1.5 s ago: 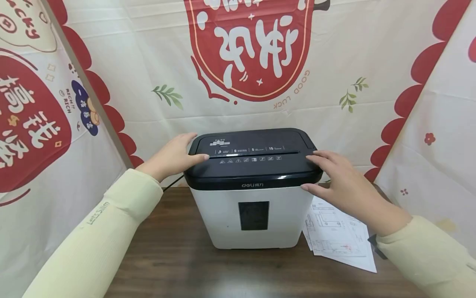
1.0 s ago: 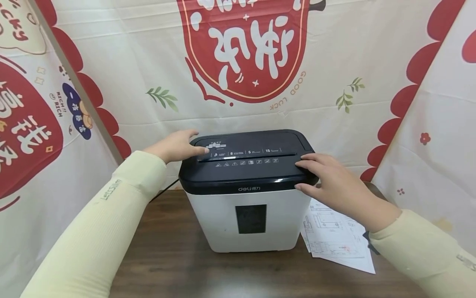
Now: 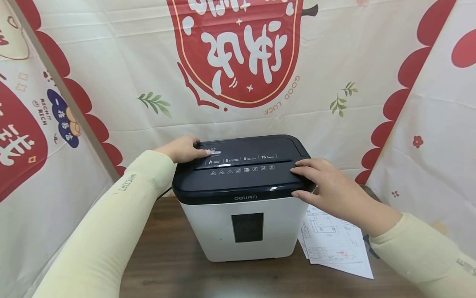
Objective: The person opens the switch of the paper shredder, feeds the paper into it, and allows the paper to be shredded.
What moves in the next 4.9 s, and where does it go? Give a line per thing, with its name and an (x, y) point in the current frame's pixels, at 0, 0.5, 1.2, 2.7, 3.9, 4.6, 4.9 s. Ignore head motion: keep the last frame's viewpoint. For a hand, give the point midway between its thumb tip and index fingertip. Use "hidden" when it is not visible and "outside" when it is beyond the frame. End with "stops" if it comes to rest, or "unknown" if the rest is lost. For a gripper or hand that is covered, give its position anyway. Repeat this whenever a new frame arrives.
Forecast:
left hand: (211, 147) (211, 148) (212, 152) (214, 152) (202, 131) (189, 138) (192, 144)
right hand: (301, 183) (301, 184) (301, 184) (302, 183) (314, 162) (333, 162) (339, 165)

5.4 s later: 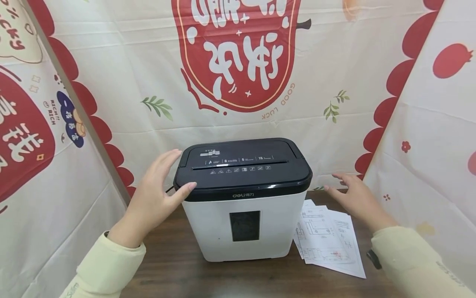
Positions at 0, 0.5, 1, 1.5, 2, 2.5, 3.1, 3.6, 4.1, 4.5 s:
white sheet with technical drawing and red stamp: (325, 235) (325, 235) (325, 235) (325, 235) (325, 235) (325, 235) (323, 231) (321, 228) (319, 227) (322, 224)
left hand: (196, 168) (204, 187) (217, 203) (236, 219) (251, 231) (261, 239) (268, 247) (264, 247) (256, 239) (250, 235)
right hand: (335, 181) (338, 195) (342, 207) (344, 220) (343, 226) (341, 230) (341, 237) (342, 238) (344, 233) (345, 227)

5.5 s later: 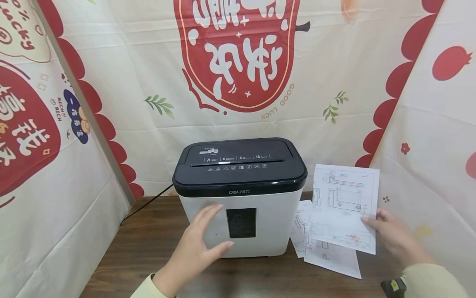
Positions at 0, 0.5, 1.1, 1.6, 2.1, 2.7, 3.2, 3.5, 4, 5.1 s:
white sheet with technical drawing and red stamp: (344, 208) (359, 198) (347, 186) (318, 181) (291, 178) (265, 182) (255, 177) (253, 171) (249, 154) (242, 121)
left hand: (235, 224) (230, 216) (229, 205) (230, 193) (237, 184) (243, 179) (239, 175) (236, 168) (232, 152) (225, 118)
right hand: (369, 215) (381, 203) (373, 192) (342, 185) (317, 182) (295, 182) (287, 179) (284, 174) (281, 159) (272, 130)

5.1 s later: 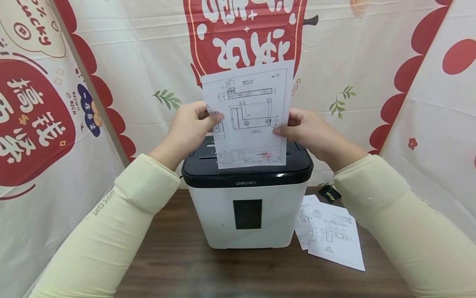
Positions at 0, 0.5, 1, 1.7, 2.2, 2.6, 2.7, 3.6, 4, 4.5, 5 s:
white sheet with technical drawing and red stamp: (249, 116) (246, 115) (244, 115) (239, 116) (240, 115) (242, 114) (242, 114) (241, 119) (241, 122) (242, 126) (244, 133)
left hand: (233, 113) (231, 110) (230, 110) (226, 111) (227, 110) (228, 111) (228, 111) (229, 121) (229, 127) (231, 132) (232, 138)
right hand: (278, 125) (273, 123) (269, 121) (264, 121) (265, 121) (267, 122) (267, 122) (266, 129) (266, 133) (267, 137) (269, 138)

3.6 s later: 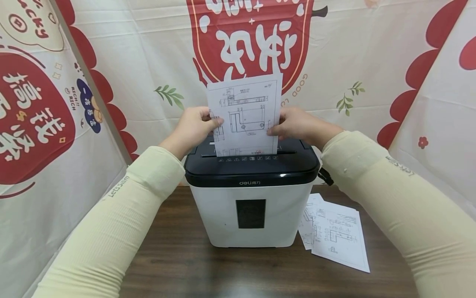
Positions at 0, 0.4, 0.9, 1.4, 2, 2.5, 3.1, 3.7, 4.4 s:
white sheet with technical drawing and red stamp: (245, 117) (245, 120) (246, 124) (248, 131) (248, 140) (248, 147) hidden hidden hidden
left hand: (233, 119) (232, 125) (235, 130) (235, 136) (233, 141) (234, 143) (235, 145) (230, 145) (206, 155)
right hand: (271, 127) (271, 131) (272, 136) (274, 137) (276, 138) (279, 143) (280, 145) (295, 137) (317, 142)

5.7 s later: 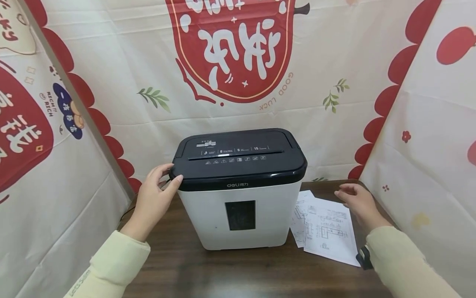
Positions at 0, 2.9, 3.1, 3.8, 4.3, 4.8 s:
white sheet with technical drawing: (329, 231) (328, 231) (329, 231) (330, 224) (336, 210) (347, 196)
right hand: (346, 189) (358, 232) (358, 231) (360, 221) (366, 208) (378, 194)

